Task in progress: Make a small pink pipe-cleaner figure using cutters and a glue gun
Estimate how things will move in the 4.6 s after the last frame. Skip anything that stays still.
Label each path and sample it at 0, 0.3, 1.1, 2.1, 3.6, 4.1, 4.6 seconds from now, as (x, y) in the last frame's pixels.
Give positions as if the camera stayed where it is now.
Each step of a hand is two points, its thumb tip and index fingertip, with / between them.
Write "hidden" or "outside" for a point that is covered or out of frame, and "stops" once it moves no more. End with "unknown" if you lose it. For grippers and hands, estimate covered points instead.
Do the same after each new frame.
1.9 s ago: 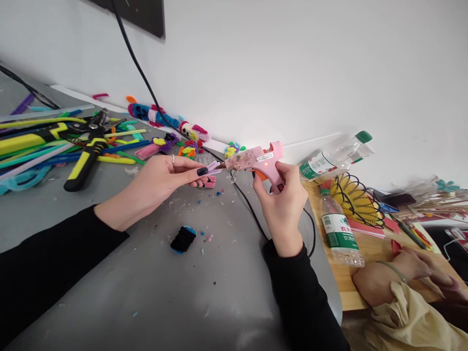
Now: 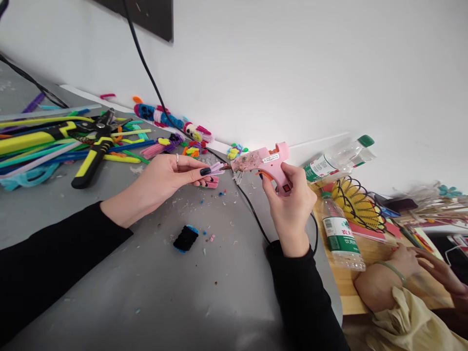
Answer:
pink hot glue gun: (267, 162) (269, 162) (273, 164) (272, 180) stops
folded lilac pipe-cleaner piece: (216, 169) (216, 169) (216, 168) (225, 188) stops
left hand: (207, 173)/(209, 169) (207, 173)/(209, 168) (206, 172)/(207, 166) (216, 184)/(224, 190) (215, 189)/(222, 190) stops
right hand: (267, 175)/(277, 168) (267, 175)/(278, 168) (269, 176)/(280, 170) (230, 193)/(230, 193) (231, 192)/(225, 196) (229, 193)/(223, 192) (230, 192)/(223, 192)

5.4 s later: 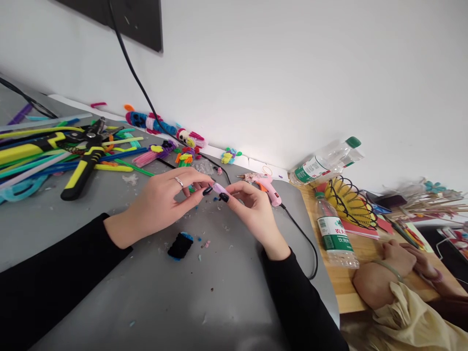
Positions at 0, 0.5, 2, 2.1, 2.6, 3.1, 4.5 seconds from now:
left hand: (205, 187)/(212, 186) (209, 195)/(210, 195) (206, 192)/(212, 193) (205, 191)/(211, 192) (205, 192)/(212, 194) (205, 194)/(217, 193) (210, 186)/(211, 187)

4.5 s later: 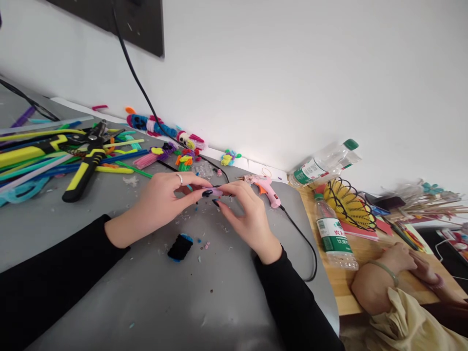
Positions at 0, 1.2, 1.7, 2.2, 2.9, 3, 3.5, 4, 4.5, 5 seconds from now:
folded lilac pipe-cleaner piece: (214, 192) (209, 192) (212, 195) (211, 193) (212, 193) (212, 193) (214, 193) (207, 185) (200, 187) (201, 188)
left hand: (209, 187)/(211, 189) (212, 191)/(209, 197) (213, 194)/(212, 190) (208, 192)/(213, 193) (208, 192)/(212, 191) (209, 193)/(212, 192) (206, 187)/(209, 190) (201, 180)/(203, 180) (194, 193)/(205, 183) (193, 190)/(203, 187)
right hand: (221, 199)/(214, 193) (219, 195)/(215, 194) (221, 195)/(216, 197) (222, 196)/(218, 195) (219, 197)/(213, 192) (221, 196)/(214, 193) (220, 197)/(216, 191) (213, 189)/(206, 186) (207, 190)/(202, 189) (208, 189)/(202, 193)

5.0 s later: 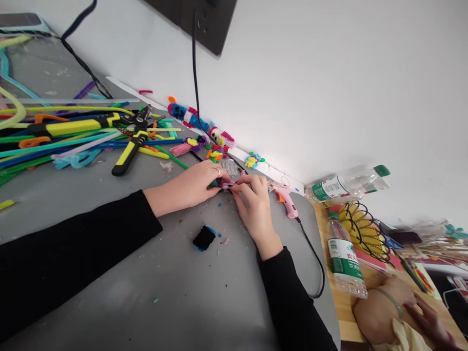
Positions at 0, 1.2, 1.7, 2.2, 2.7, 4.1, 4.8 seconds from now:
left hand: (218, 185)/(228, 184) (222, 181)/(226, 185) (222, 181)/(226, 186) (222, 182)/(225, 187) (222, 182)/(225, 186) (234, 178)/(237, 185) (232, 177)/(235, 182)
right hand: (236, 188)/(228, 191) (233, 196)/(224, 192) (253, 193)/(242, 178) (270, 187)/(271, 191) (270, 187)/(271, 193) (251, 187)/(233, 182) (258, 184)/(236, 179)

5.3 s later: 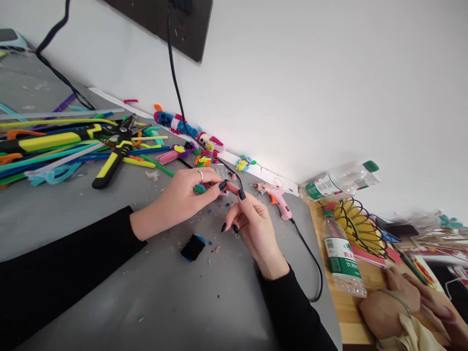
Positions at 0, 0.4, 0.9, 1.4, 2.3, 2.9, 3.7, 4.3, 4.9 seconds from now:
pink hot glue gun: (275, 194) (275, 194) (275, 194) (275, 194) (275, 194) (275, 194) (278, 190) (260, 185) (257, 186)
left hand: (221, 183)/(224, 189) (221, 184)/(224, 191) (209, 172)/(200, 186) (215, 187)/(218, 192) (214, 187)/(220, 186) (219, 192)/(220, 191) (217, 194)/(222, 189) stops
right hand: (240, 190)/(221, 184) (242, 190)/(221, 185) (243, 194)/(243, 206) (234, 201)/(222, 190) (225, 196)/(224, 185) (225, 196)/(222, 191) (275, 200)/(284, 199) (257, 197)/(266, 190) (256, 196)/(266, 192)

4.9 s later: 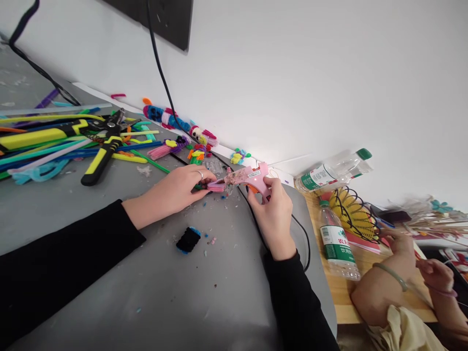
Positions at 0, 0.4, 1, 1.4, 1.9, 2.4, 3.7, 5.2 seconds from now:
pink hot glue gun: (252, 177) (252, 178) (254, 179) (257, 180) (259, 179) (258, 180) (269, 182) (270, 195)
yellow and black cutters: (108, 135) (108, 135) (108, 135) (108, 135) (108, 135) (108, 135) (108, 135) (91, 124)
right hand: (251, 188)/(261, 184) (253, 189)/(261, 183) (256, 190)/(263, 185) (260, 191)/(266, 187) (261, 191)/(267, 187) (261, 190)/(267, 187) (268, 193)/(275, 187) (106, 117)/(121, 112)

